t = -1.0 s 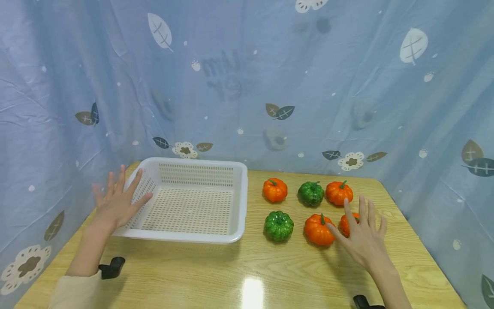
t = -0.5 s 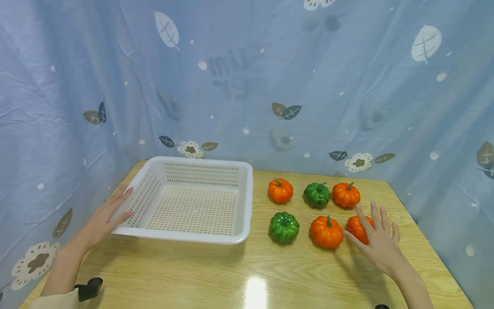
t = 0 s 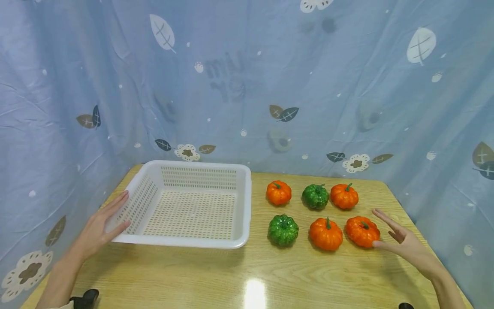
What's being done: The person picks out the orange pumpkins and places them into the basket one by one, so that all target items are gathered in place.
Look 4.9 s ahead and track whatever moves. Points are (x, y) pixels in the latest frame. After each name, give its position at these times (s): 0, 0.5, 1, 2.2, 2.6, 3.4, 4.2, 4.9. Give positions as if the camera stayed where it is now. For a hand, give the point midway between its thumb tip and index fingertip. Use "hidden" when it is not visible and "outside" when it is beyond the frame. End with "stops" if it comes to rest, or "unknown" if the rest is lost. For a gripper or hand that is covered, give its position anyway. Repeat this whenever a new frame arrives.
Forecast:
orange pumpkin: (362, 233) (362, 233) (362, 231) (365, 228) (363, 223) (353, 214) (337, 204) (308, 195)
right hand: (377, 226) (369, 226) (362, 224) (363, 223) (361, 218) (349, 209) (330, 199) (302, 193)

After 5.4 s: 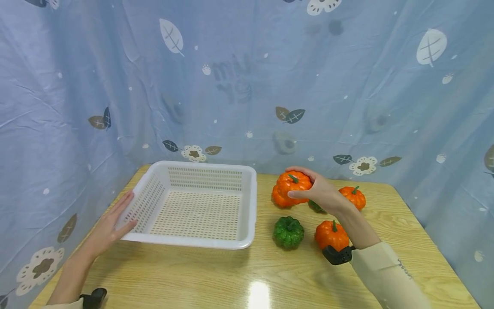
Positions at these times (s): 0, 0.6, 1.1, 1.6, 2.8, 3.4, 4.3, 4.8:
orange pumpkin: (294, 186) (277, 178) (260, 171) (242, 163) (193, 168) (185, 177) (181, 188) (183, 192)
right hand: (288, 182) (271, 174) (254, 167) (236, 159) (185, 164) (180, 172) (177, 186) (178, 191)

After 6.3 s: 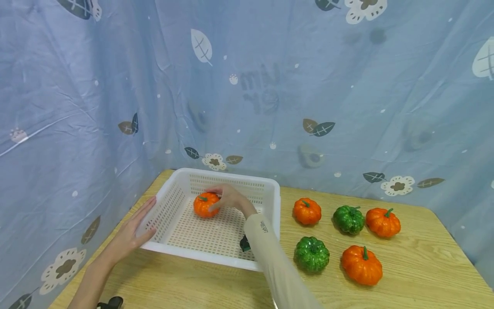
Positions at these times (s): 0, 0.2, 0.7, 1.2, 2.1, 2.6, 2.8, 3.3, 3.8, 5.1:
right hand: (206, 202) (205, 202) (202, 201) (199, 200) (217, 172) (239, 160) (251, 164) (301, 193) (353, 226) (367, 255)

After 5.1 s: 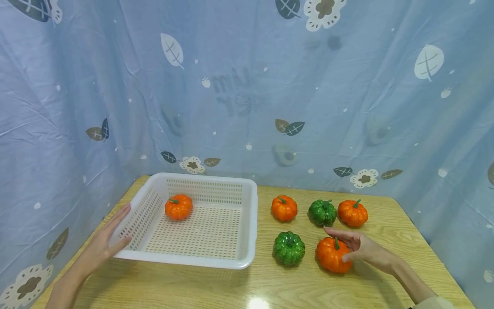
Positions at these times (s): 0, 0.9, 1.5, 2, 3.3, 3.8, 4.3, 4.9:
orange pumpkin: (334, 255) (332, 258) (331, 258) (335, 258) (313, 234) (285, 221) (232, 215) (172, 228)
right hand: (337, 244) (335, 252) (330, 254) (332, 255) (312, 225) (284, 210) (230, 204) (168, 220)

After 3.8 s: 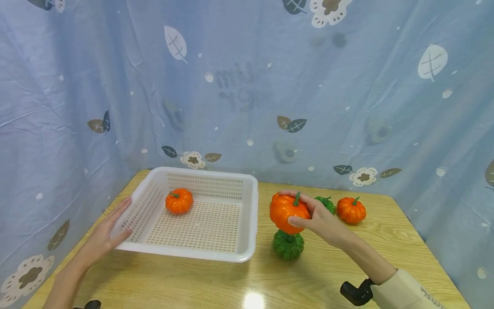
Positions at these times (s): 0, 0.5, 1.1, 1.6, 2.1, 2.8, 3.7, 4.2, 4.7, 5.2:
orange pumpkin: (290, 214) (240, 206) (178, 219) (174, 213) (167, 221) (166, 223) (163, 224) (163, 233) stops
right hand: (285, 206) (232, 199) (170, 214) (168, 207) (162, 214) (159, 219) (153, 223) (157, 234) (164, 230) (163, 230)

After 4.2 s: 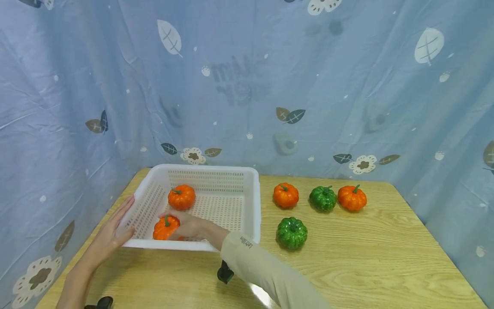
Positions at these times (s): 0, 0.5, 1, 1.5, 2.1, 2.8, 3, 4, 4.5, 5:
right hand: (161, 231) (168, 227) (168, 227) (166, 226) (166, 226) (167, 224) (169, 222) (215, 234) (266, 224) (341, 209)

